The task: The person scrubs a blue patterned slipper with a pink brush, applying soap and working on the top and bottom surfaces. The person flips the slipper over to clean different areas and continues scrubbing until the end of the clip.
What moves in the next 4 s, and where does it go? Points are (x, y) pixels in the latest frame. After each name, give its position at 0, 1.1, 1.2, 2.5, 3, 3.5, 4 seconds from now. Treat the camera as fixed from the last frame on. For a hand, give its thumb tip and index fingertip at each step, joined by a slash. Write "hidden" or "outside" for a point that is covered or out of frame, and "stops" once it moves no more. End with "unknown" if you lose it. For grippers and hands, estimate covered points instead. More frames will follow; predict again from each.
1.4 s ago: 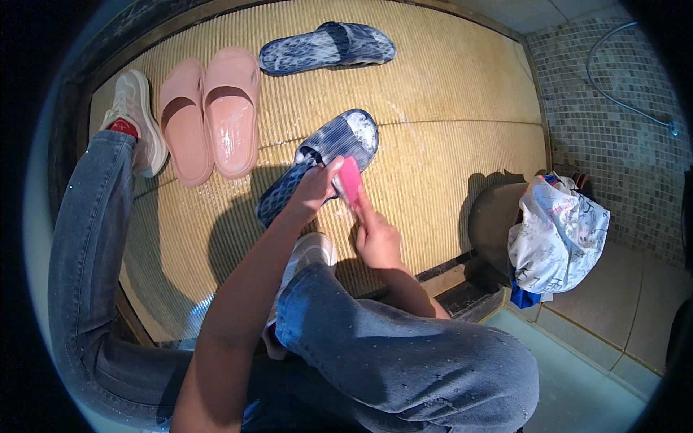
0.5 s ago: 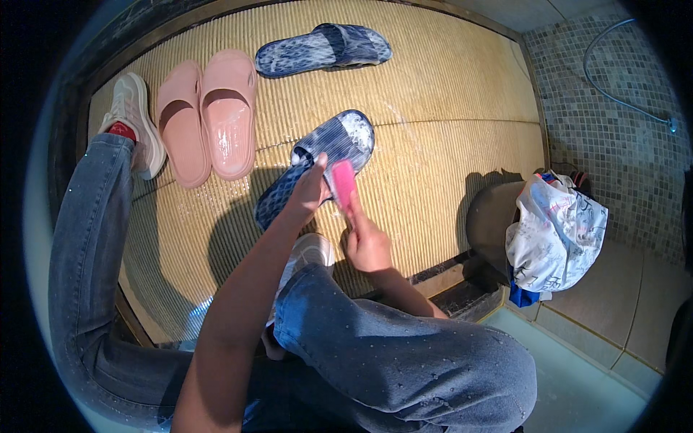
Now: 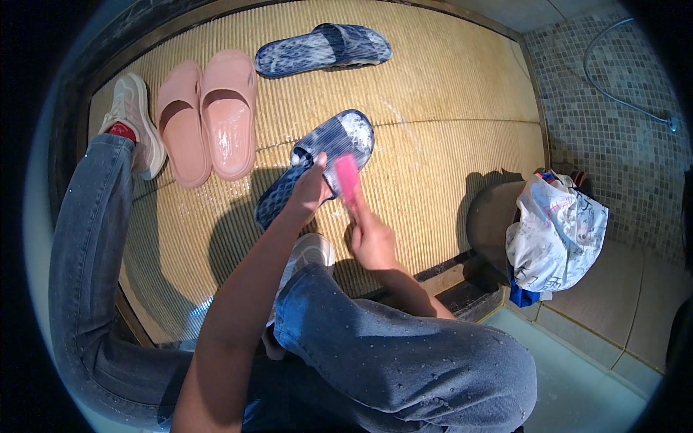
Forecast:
pink scrub brush: (349, 184) (345, 193) (346, 193) (371, 167) (376, 163) (371, 164) (368, 163)
right hand: (361, 223)/(363, 185) (362, 228)/(362, 190) (361, 231)/(359, 194) (377, 206)/(382, 168) (380, 202)/(384, 166) (379, 204)/(383, 167) (377, 200)/(379, 163)

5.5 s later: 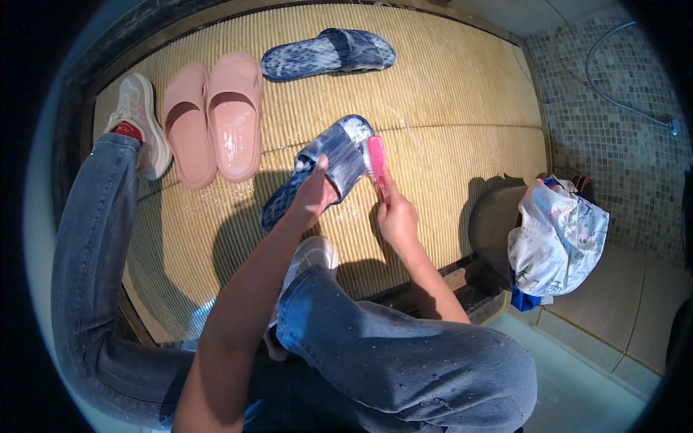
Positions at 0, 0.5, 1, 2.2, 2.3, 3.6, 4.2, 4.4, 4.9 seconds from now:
pink scrub brush: (377, 163) (364, 170) (356, 177) (356, 173) (364, 165) (339, 189) (366, 164) (347, 177) (341, 186)
right hand: (383, 201)/(387, 166) (374, 209)/(374, 173) (372, 219)/(368, 179) (372, 210)/(368, 174) (372, 206)/(373, 169) (360, 222)/(356, 187) (376, 201)/(378, 165) (363, 217)/(359, 180) (359, 227)/(354, 192)

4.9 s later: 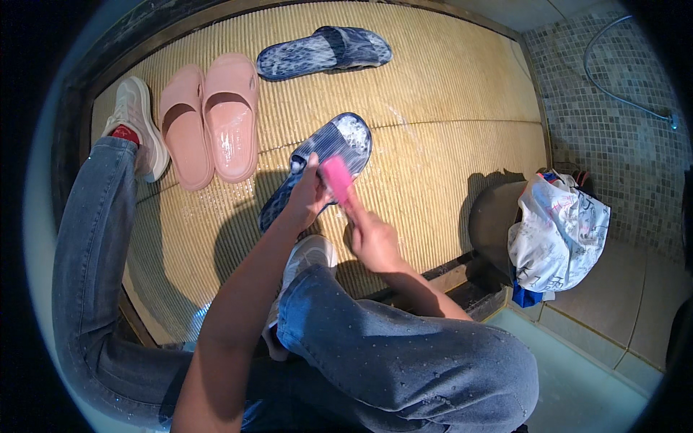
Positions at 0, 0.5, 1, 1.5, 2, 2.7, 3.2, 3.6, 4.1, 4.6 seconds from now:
pink scrub brush: (339, 184) (339, 184) (345, 179) (338, 183) (335, 191) (359, 173) (358, 180) (377, 167) (309, 199) (332, 170)
left hand: (314, 153)/(338, 158) (311, 152)/(339, 159) (312, 154)/(339, 158) (310, 154)/(337, 159) (312, 154)/(338, 159) (315, 152)/(342, 153) (313, 152)/(339, 159) (345, 190)/(339, 187) (301, 151)/(305, 162) (295, 146)/(305, 157)
right hand: (358, 225)/(351, 190) (353, 225)/(352, 186) (357, 220)/(357, 182) (356, 223)/(351, 186) (353, 229)/(347, 195) (374, 209)/(371, 174) (372, 212)/(368, 180) (383, 207)/(387, 170) (338, 230)/(320, 203) (359, 205)/(343, 171)

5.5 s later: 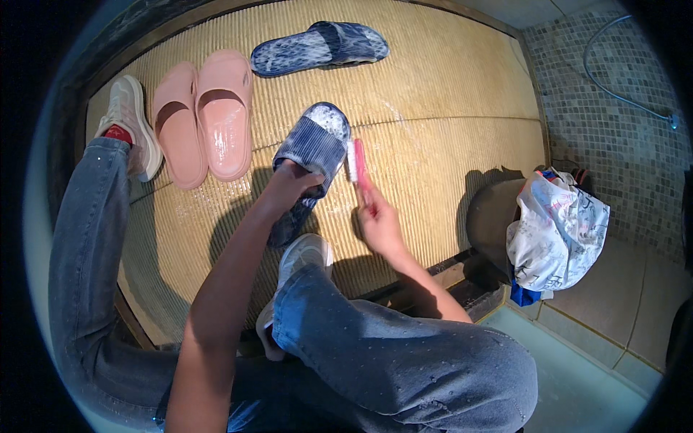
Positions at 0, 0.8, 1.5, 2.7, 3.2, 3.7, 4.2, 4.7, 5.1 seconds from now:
blue patterned slipper: (306, 170) (288, 183) (286, 188) (315, 171) (315, 176) (316, 180) (315, 176) (308, 163) (302, 157)
pink scrub brush: (360, 169) (365, 176) (351, 147) (414, 160) (333, 171) (288, 204) (352, 168) (398, 147) (363, 145)
left hand: (320, 165)/(321, 167) (304, 148)/(319, 163) (322, 171)/(321, 193) (356, 190)/(347, 176) (355, 194)/(349, 177) (349, 203)/(345, 197) (356, 196)/(351, 180) (360, 179)/(349, 167) (319, 141)/(345, 146)
right hand: (365, 208)/(370, 174) (361, 221)/(372, 182) (378, 182)/(360, 147) (445, 202)/(427, 169) (378, 198)/(351, 176) (344, 225)/(306, 210) (391, 203)/(369, 170) (413, 194)/(409, 152) (366, 200)/(369, 154)

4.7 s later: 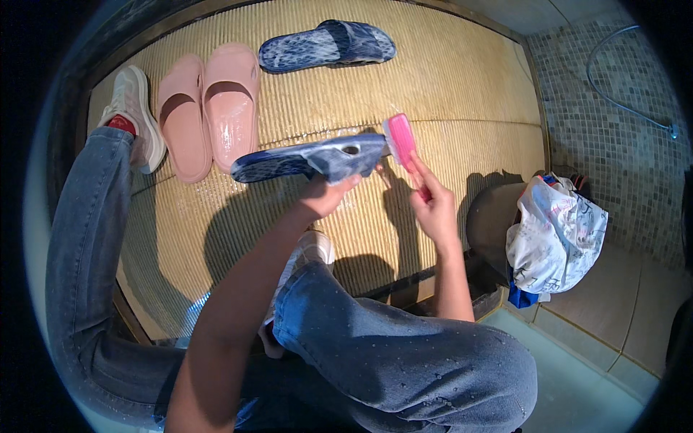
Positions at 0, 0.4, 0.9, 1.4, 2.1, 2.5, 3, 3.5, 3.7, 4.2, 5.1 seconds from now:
pink scrub brush: (404, 147) (369, 144) (355, 157) (372, 162) (364, 162) (368, 159) (354, 163) (331, 179) (369, 153) (345, 162) (338, 184)
left hand: (364, 178)/(354, 166) (325, 138)/(350, 145) (308, 121)/(350, 126) (313, 124)/(351, 125) (311, 125)/(348, 126) (312, 127)/(350, 128) (309, 122)/(356, 133) (312, 129)/(344, 140) (308, 125)/(348, 131) (308, 126)/(350, 135) (315, 132)/(349, 137)
right hand: (416, 194)/(414, 152) (370, 199)/(375, 153) (362, 204)/(361, 164) (372, 210)/(377, 168) (368, 205)/(370, 166) (372, 202)/(376, 164) (365, 204)/(366, 166) (351, 213)/(347, 176) (374, 194)/(378, 154) (368, 203)/(358, 162) (361, 225)/(349, 185)

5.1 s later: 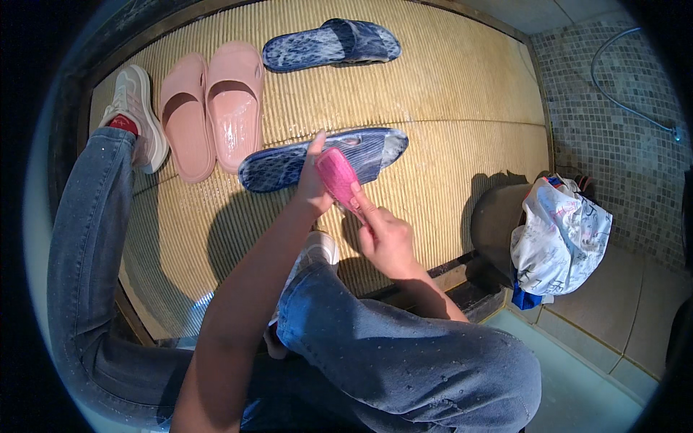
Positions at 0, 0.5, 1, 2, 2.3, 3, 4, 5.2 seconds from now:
blue patterned slipper: (323, 159) (322, 161) (322, 168) (325, 176) stops
pink scrub brush: (343, 185) (353, 173) (369, 161) (373, 157) (388, 151) (389, 151) (343, 187) (383, 147)
left hand: (320, 133)/(354, 137) (318, 142)/(342, 138) (322, 150)/(339, 149) (331, 168)/(342, 159) (344, 169)/(355, 159) (369, 208)/(359, 196) (367, 209)/(362, 196) (365, 202)/(354, 175)
right hand: (366, 226)/(355, 186) (376, 221)/(369, 177) (397, 208)/(386, 165) (395, 208)/(384, 163) (410, 200)/(401, 154) (411, 198)/(398, 155) (383, 223)/(361, 183) (401, 197)/(394, 154)

